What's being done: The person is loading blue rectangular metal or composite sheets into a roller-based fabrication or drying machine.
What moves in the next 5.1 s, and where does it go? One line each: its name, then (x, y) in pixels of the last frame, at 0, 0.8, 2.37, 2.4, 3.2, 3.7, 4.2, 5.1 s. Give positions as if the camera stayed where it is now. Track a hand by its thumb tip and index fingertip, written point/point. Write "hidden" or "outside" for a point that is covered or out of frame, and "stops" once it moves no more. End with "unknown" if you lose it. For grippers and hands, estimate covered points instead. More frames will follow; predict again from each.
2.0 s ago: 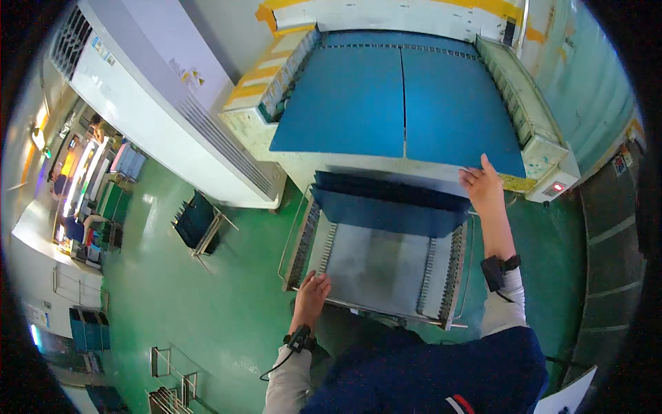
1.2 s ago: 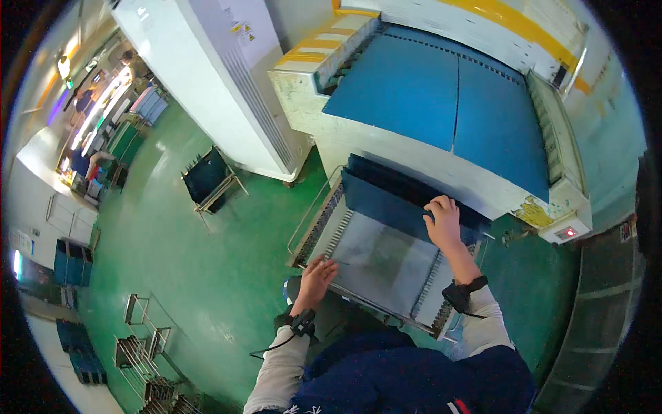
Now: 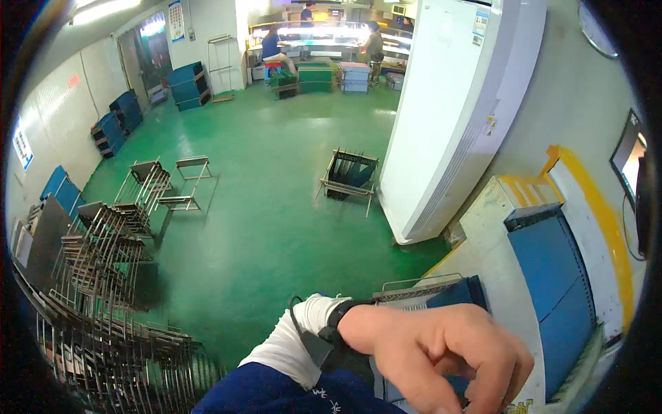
left hand: outside outside outside outside outside outside (328, 413)/outside (332, 410)/outside

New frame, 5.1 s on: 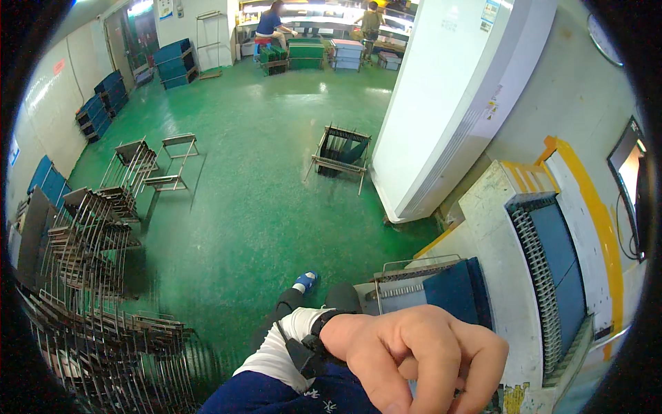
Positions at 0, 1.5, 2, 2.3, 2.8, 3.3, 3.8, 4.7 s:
left hand: outside outside outside (440, 408)/outside (467, 387)/(510, 394) (463, 387)/(516, 389) (500, 402)/(533, 413) outside/(470, 411)

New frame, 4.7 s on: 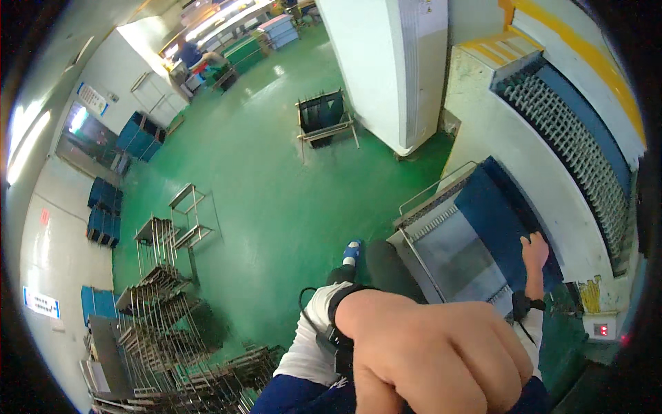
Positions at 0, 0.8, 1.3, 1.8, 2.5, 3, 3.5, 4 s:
blue rectangular sheet: hidden hidden (515, 228) (566, 177) (564, 127) (577, 119) stops
blue rectangular sheet: (496, 228) (492, 224) (525, 220) (558, 177) (547, 129) (568, 154) (601, 193) (608, 204)
left hand: outside outside (456, 261)/(440, 245) (460, 239)/(450, 234) (447, 235)/(447, 240) (447, 228)/(446, 231) (453, 238)/(452, 241) (397, 255)/(396, 258)
right hand: (524, 239)/(532, 240) (525, 235)/(533, 238) (568, 226)/(576, 225) (599, 213)/(591, 211) (578, 147)/(573, 149) (596, 178)/(595, 184) (595, 215)/(608, 210) (597, 220)/(608, 216)

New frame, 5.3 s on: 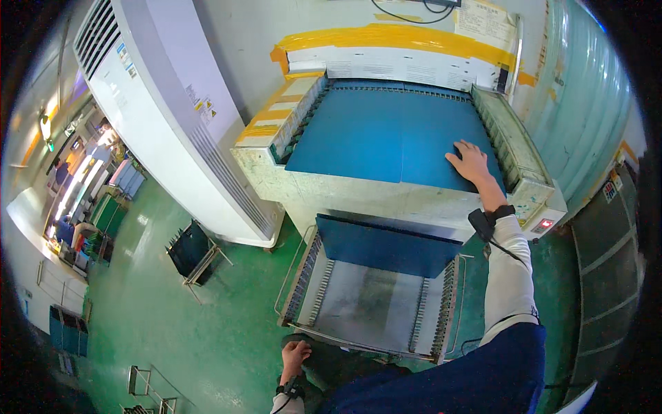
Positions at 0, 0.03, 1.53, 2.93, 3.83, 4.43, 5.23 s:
blue rectangular sheet: (447, 139) (446, 139) (414, 144) stops
left hand: (302, 341)/(303, 344) (302, 341)/(303, 344) (304, 342)/(305, 344) (321, 335)/(321, 338) (319, 330)/(321, 333) stops
right hand: (448, 158)/(457, 144) (448, 157)/(457, 144) (439, 152)/(443, 141) (400, 237)/(406, 230) (400, 227)/(407, 219) (396, 232)/(405, 224) (396, 233)/(405, 227)

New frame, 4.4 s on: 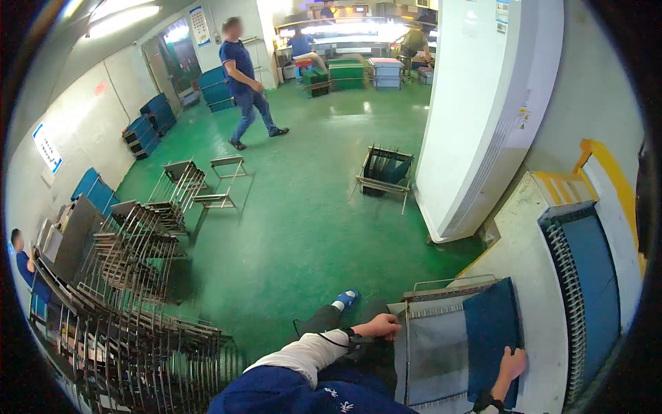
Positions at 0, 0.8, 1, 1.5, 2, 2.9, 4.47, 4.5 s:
blue rectangular sheet: (491, 339) (491, 339) (491, 339) (491, 339) (491, 339) (491, 339) (542, 309) (540, 307)
left hand: (400, 327)/(398, 329) (400, 326)/(398, 329) (400, 326)/(398, 329) (399, 325)/(397, 328) (399, 326)/(398, 328) (398, 326)/(398, 328) (440, 331)/(439, 334) (446, 329)/(445, 332)
right hand: (510, 349)/(517, 352) (509, 350)/(515, 354) (509, 350)/(515, 354) (509, 349)/(515, 354) (509, 350)/(518, 351) (509, 352)/(516, 354) (563, 349)/(559, 346) (561, 345)/(557, 341)

